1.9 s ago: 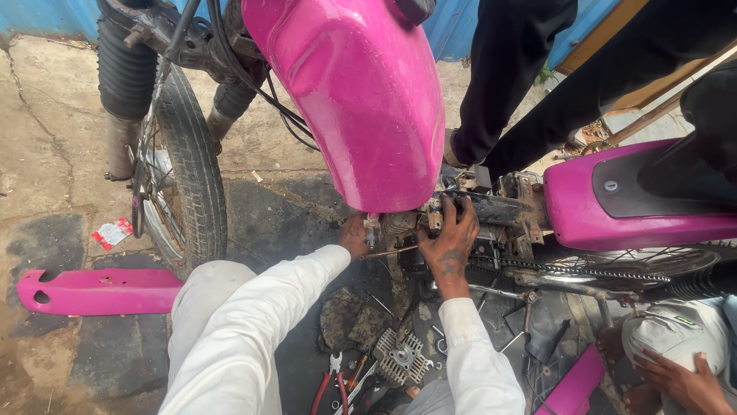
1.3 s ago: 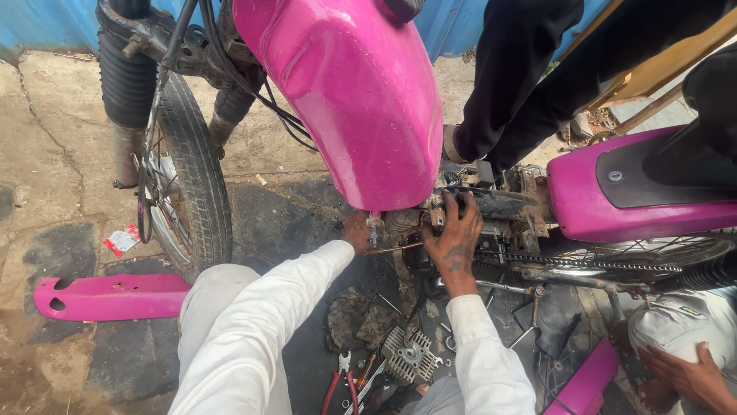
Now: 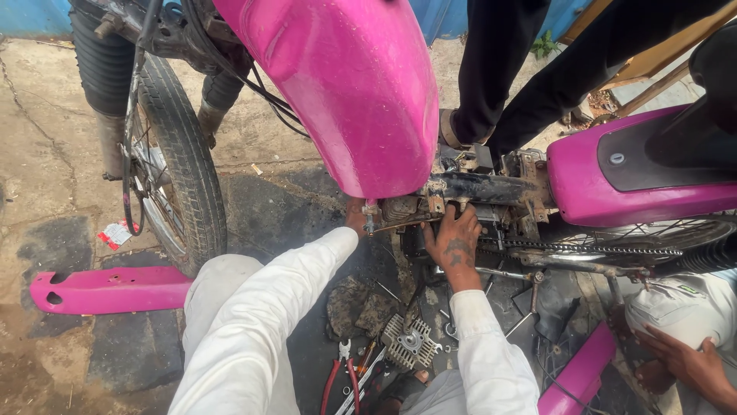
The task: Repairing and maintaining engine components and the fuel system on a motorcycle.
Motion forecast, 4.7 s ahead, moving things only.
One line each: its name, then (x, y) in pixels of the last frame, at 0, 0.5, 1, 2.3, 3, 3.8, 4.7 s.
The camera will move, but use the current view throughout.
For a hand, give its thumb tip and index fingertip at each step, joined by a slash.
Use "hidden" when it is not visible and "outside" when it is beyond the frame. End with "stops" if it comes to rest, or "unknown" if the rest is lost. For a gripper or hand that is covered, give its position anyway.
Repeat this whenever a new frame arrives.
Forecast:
left hand: (376, 210)/(375, 199) (376, 210)/(374, 201) (373, 218)/(372, 194) (367, 212)/(368, 192) (371, 206)/(370, 195) (369, 205)/(362, 187) (372, 210)/(360, 195)

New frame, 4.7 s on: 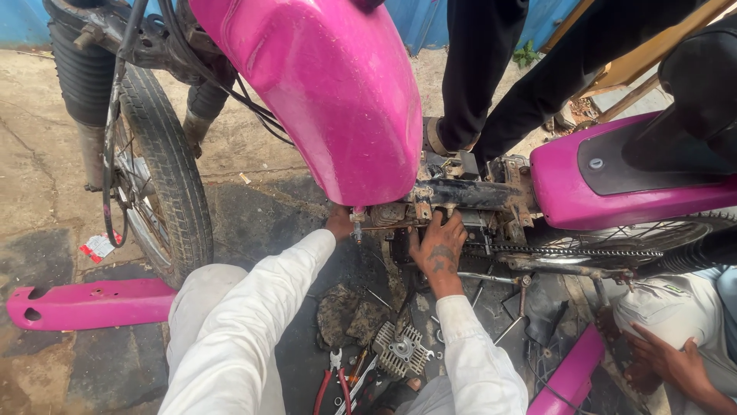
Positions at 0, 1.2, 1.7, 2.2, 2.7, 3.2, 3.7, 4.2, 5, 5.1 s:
dark cloth with red polka dots: hidden hidden hidden hidden hidden (372, 404) (359, 285) (330, 259) (323, 234) (327, 246)
thin metal scraper blade: hidden (334, 205) (316, 307) (321, 344) hidden hidden hidden hidden hidden hidden
left hand: (361, 220)/(348, 206) (338, 212)/(343, 200) (316, 311)/(323, 300) (315, 353)/(318, 339) (371, 401)/(386, 388) (385, 383)/(378, 382) (353, 297)/(350, 275) (298, 244)/(286, 233) (327, 200)/(329, 188) (330, 199)/(333, 189)
right hand: (412, 231)/(438, 216) (414, 233)/(442, 214) (401, 282)/(407, 241) (402, 289)/(408, 246) (416, 302)/(417, 256) (405, 292)/(411, 274) (358, 302)/(356, 282) (352, 264)/(351, 259) (416, 217)/(432, 204) (414, 217)/(439, 185)

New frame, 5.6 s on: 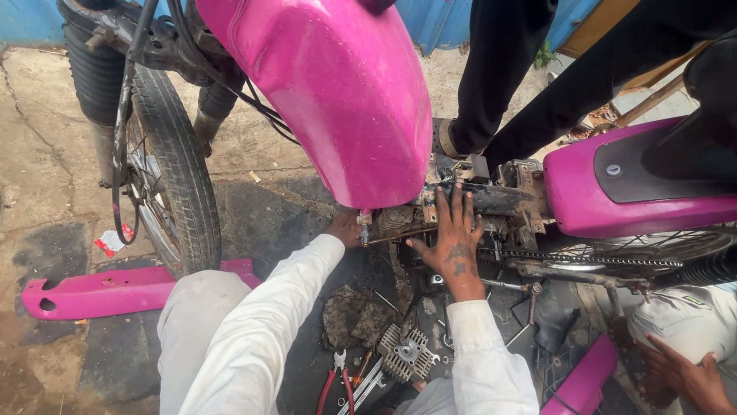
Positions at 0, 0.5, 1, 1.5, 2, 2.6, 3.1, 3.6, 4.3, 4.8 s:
left hand: (362, 242)/(359, 223) (373, 253)/(370, 238) (373, 227)/(368, 209) (371, 247)/(372, 235) (377, 228)/(369, 209) (367, 215)/(368, 197) (353, 210)/(360, 205) (376, 208)/(372, 198) (368, 217)/(362, 197) (373, 226)/(365, 206)

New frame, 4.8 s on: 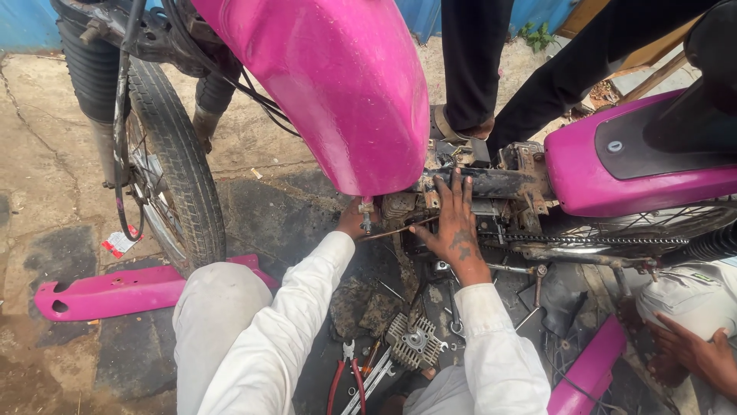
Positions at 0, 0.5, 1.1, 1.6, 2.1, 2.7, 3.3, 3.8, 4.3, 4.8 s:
dark cloth with red polka dots: hidden hidden (296, 201) (362, 315) (342, 355) hidden hidden hidden (372, 303) (465, 327)
greasy grey-brown rag: (363, 307) (363, 307) (363, 307) (363, 307) (363, 307) (363, 307) (370, 263) (401, 234) (418, 291) (449, 304)
left hand: (376, 215)/(368, 196) (359, 230)/(360, 212) (298, 203)/(304, 202) (373, 311)/(363, 295) (369, 283)/(362, 285) (282, 322)/(286, 311) (282, 330)/(285, 321) (279, 335)/(284, 320) (381, 299)/(377, 290) (442, 306)/(449, 289)
right hand: (410, 231)/(439, 177) (411, 234)/(442, 184) (383, 341)/(398, 306) (365, 321)/(364, 314) (357, 321)/(351, 315) (369, 340)/(368, 318) (378, 263)/(398, 240) (417, 262)/(434, 230) (415, 306)/(413, 283) (469, 322)/(480, 310)

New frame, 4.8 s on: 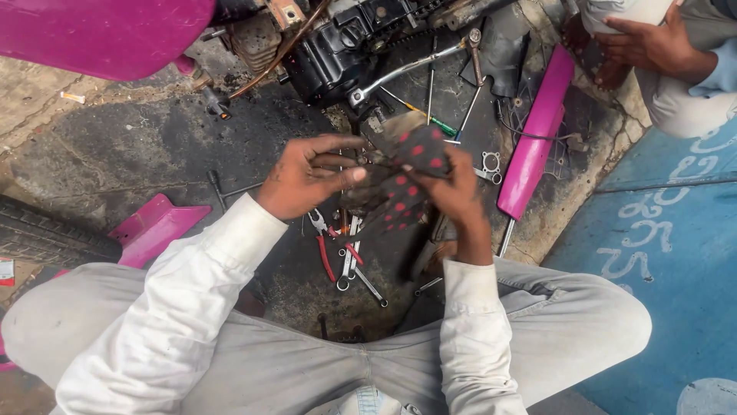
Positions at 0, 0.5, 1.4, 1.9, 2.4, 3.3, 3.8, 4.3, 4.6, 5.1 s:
dark cloth with red polka dots: (412, 173) (352, 179) stops
greasy grey-brown rag: (380, 161) (416, 196) (411, 202) (277, 174) (232, 100) (317, 107) hidden hidden hidden (316, 110)
left hand: (361, 177)/(364, 149) (331, 208)/(324, 190) (310, 220)/(310, 212) (311, 183)/(289, 134) (256, 164)/(249, 158) (238, 78)/(227, 71) (265, 90)/(245, 64) (259, 92)/(237, 70) (267, 82)/(247, 72) (272, 93)/(251, 74)
right hand: (410, 169)/(417, 149) (420, 179)/(424, 168) (447, 152)/(453, 153) (319, 160)/(305, 154) (268, 70)/(261, 39) outside outside (277, 84)/outside (279, 81)/outside (271, 75)/outside

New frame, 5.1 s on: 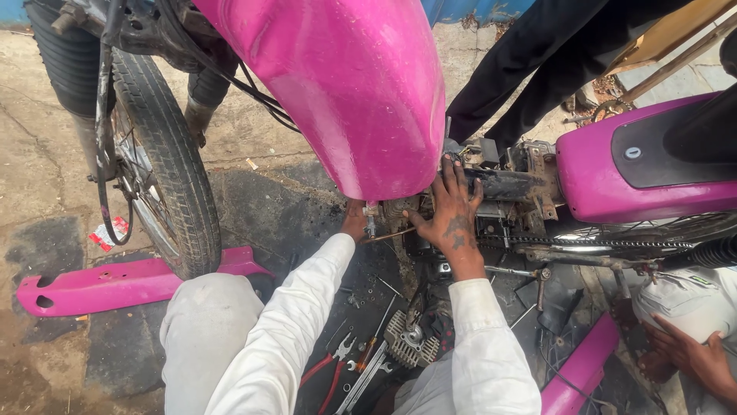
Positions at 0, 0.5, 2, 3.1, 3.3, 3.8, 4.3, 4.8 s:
greasy grey-brown rag: (401, 242) (399, 234) (400, 240) (395, 227) (403, 228) (402, 231) (402, 230) (406, 209)
left hand: (370, 211)/(363, 192) (369, 219)/(362, 196) (377, 218)/(367, 196) (374, 216)/(374, 204) (375, 215)/(374, 203) (374, 222)/(367, 199) (376, 218)/(371, 196) (384, 222)/(380, 200)
right hand: (404, 215)/(432, 166) (406, 211)/(431, 166) (410, 206)/(432, 168) (418, 206)/(430, 164) (420, 206)/(432, 163) (420, 206)/(434, 163) (419, 205)/(435, 164) (405, 220)/(410, 212)

